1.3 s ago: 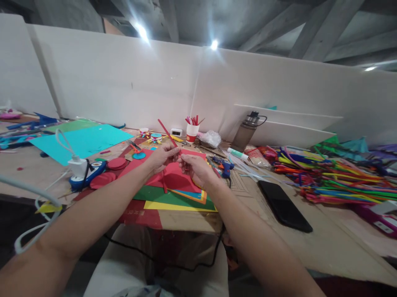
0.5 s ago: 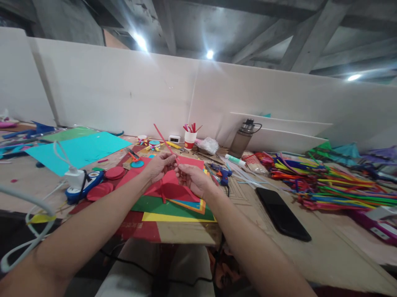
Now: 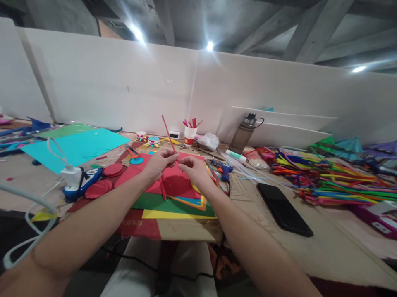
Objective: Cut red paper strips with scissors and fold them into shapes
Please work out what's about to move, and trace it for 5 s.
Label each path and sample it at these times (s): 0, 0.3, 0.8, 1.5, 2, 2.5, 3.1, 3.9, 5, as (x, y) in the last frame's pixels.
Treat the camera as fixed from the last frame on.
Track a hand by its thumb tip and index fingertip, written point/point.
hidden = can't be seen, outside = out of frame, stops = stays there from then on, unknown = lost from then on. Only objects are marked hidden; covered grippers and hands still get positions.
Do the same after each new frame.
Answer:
long red paper strip: (170, 139) (172, 140) (173, 144) (176, 146) (167, 143) (161, 142) (152, 134) stops
yellow-handled scissors: (196, 188) (196, 188) (196, 188) (196, 188) (193, 177) (190, 170) (188, 160) (184, 167) (183, 167)
left hand: (181, 155)/(178, 158) (182, 157)/(179, 159) (185, 159)/(180, 157) (185, 159)/(178, 161) (178, 153)/(172, 155) (168, 146)/(165, 147) (158, 137)/(157, 140) (161, 140)/(160, 142) (162, 141)/(162, 142)
right hand: (179, 165)/(179, 164) (179, 165)/(181, 164) (180, 167)/(181, 164) (178, 167)/(182, 165) (193, 168)/(198, 170) unknown

